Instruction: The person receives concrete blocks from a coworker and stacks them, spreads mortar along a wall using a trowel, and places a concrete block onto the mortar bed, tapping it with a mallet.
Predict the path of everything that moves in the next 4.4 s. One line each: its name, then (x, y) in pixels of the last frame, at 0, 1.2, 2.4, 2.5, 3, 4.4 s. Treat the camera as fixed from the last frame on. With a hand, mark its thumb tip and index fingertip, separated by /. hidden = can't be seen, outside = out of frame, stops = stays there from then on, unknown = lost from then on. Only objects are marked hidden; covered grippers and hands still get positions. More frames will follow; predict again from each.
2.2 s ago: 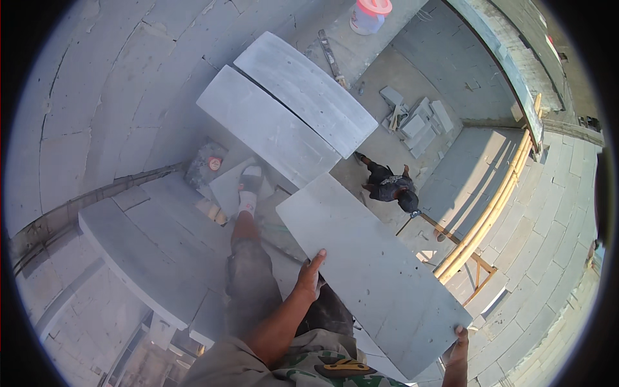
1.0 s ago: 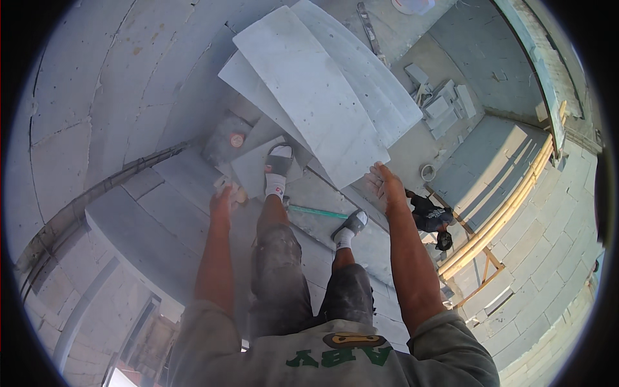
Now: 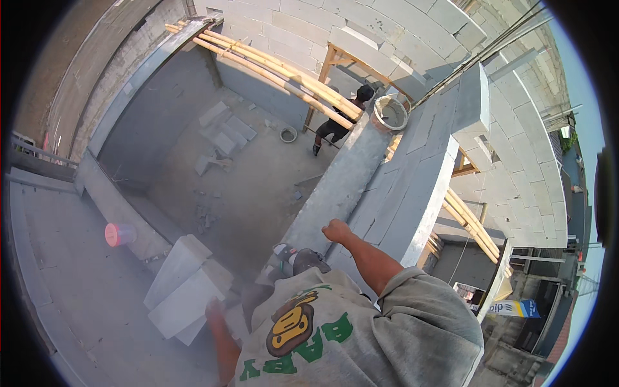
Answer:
left hand: (212, 299)/(212, 298) (260, 197)/(257, 198) (354, 124)/(346, 130) (349, 127)/(341, 133) (341, 137)/(333, 144) (345, 134)/(338, 141)
right hand: (325, 229)/(331, 231) (378, 208)/(378, 211) (387, 117)/(384, 124) (386, 114)/(382, 121) (388, 123)/(388, 129) (382, 122)/(382, 127)

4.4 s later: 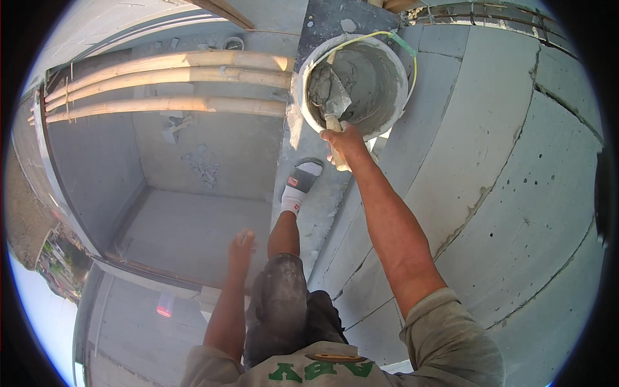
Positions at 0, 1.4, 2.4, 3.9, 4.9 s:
mortar trowel with pale handle: (333, 114) (376, 152) outside (363, 378) (343, 377)
left hand: (251, 233)/(251, 230) (249, 229)/(248, 222) (271, 272)/(266, 256) (323, 310)/(316, 298) (360, 340)/(358, 320)
right hand: (323, 136)/(332, 133) (357, 168)/(357, 172) (372, 381)/(376, 370) (342, 367)/(351, 369) (322, 368)/(327, 371)

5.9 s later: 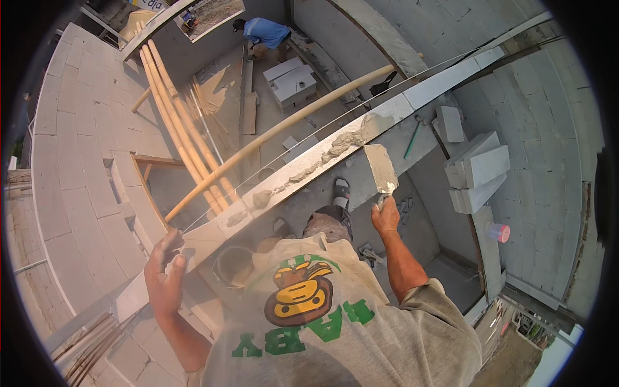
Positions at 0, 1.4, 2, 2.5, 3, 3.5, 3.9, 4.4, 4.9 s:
mortar trowel with pale handle: (384, 182) (263, 229) (272, 220) (276, 229) (233, 259) (261, 259) (229, 248) (262, 229) (230, 256)
left hand: (188, 256)/(182, 235) (157, 259)/(150, 242) (165, 259)/(158, 240) (173, 253)/(165, 235) (183, 265)/(177, 252) (179, 261)/(179, 253) (181, 263)/(178, 254) stops
right hand: (375, 204)/(385, 197) (272, 248)/(285, 242) (288, 239)/(296, 231) (291, 239)/(299, 234) (247, 271)/(246, 269) (283, 271)/(282, 266) (243, 262)/(240, 260) (271, 274)/(273, 255) (224, 290)/(229, 272)

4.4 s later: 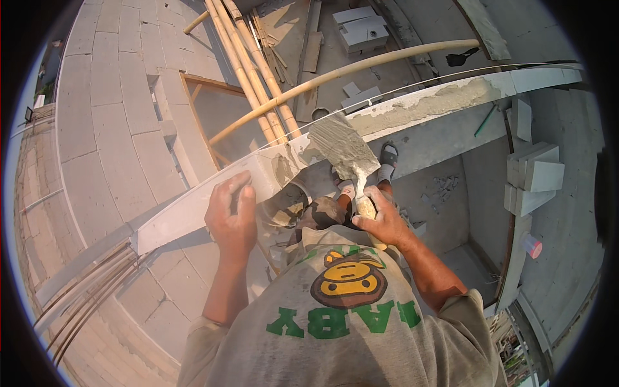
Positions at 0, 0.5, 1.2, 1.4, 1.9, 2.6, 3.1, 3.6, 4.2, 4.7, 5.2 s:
mortar trowel with pale handle: (354, 164) (297, 190) (364, 165) (343, 189) (353, 226) (489, 120) (520, 111) (517, 134) (353, 187) (318, 200) (322, 235)
left hand: (247, 188)/(243, 177) (249, 193)/(244, 182) (245, 191)/(245, 180) (250, 192)/(249, 180) (241, 181)/(243, 167) (333, 157)/(328, 135) (409, 137)/(399, 118) (405, 141)/(396, 122) (237, 186)/(233, 171) (249, 197)/(247, 183) (246, 192)/(247, 180)
right hand: (353, 221)/(359, 199) (281, 230)/(292, 209) (379, 217)/(382, 196) (364, 216)/(367, 202) (388, 249)/(383, 235) (489, 148)/(497, 147) (520, 136)/(526, 133) (523, 160)/(508, 149) (379, 208)/(376, 205) (337, 226)/(332, 218) (353, 260)/(349, 244)

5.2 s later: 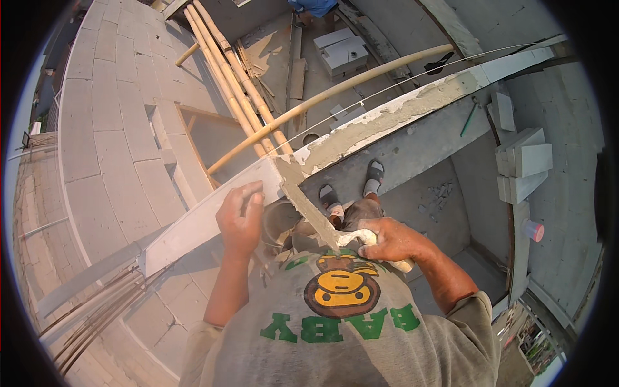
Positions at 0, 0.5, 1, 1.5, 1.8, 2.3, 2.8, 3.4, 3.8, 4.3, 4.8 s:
mortar trowel with pale handle: (331, 234) (313, 196) (341, 174) (353, 203) (351, 187) (327, 208) (342, 186) (359, 120) (415, 110) (407, 178) (329, 212)
left hand: (258, 196)/(258, 185) (257, 196)/(257, 185) (257, 195)/(257, 184) (259, 196)/(260, 185) (260, 197)/(260, 186) (261, 198)/(261, 187) (261, 197)/(261, 186) (261, 195)/(262, 185) (260, 195)/(262, 185) (251, 198)/(249, 186) (288, 282)/(284, 276)
right hand: (363, 253)/(358, 240) (330, 219)/(330, 215) (345, 211)/(355, 199) (365, 233)/(372, 219) (363, 212)/(371, 202) (348, 225)/(349, 211) (360, 211)/(366, 198) (373, 128)/(375, 127) (429, 140)/(433, 133) (440, 193)/(438, 179) (347, 216)/(337, 200)

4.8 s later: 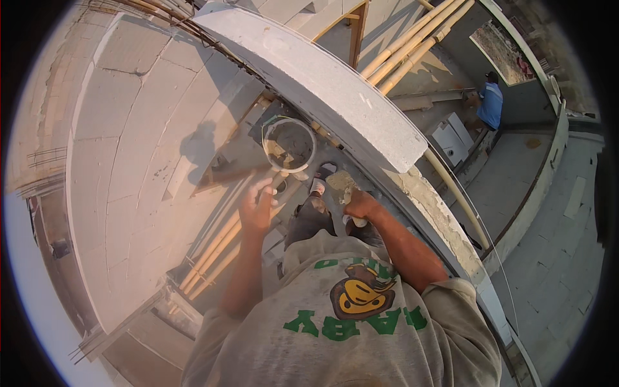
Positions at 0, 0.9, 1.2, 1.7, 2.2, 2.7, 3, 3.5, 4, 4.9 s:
long light-gray concrete block: (418, 349) (418, 349) (418, 349) (418, 349) (418, 349) (418, 349) (418, 347) (425, 349) (453, 349) (466, 342)
left hand: (267, 188)/(269, 179) (203, 62)/(208, 55) (430, 66)/(425, 43) (486, 330)/(492, 325) (478, 345)/(477, 337) (464, 333)/(464, 322) (436, 331)/(437, 320) (428, 335)/(428, 325) (452, 333)/(457, 331) (465, 340)/(473, 337)
right hand: (346, 212)/(352, 195) (388, 252)/(392, 252) (391, 280)/(389, 281) (387, 328)/(384, 328) (396, 334)/(387, 334) (406, 343)/(399, 344) (404, 353)/(393, 352) (409, 347)/(397, 343) (437, 350)/(447, 351) (448, 356)/(459, 350)

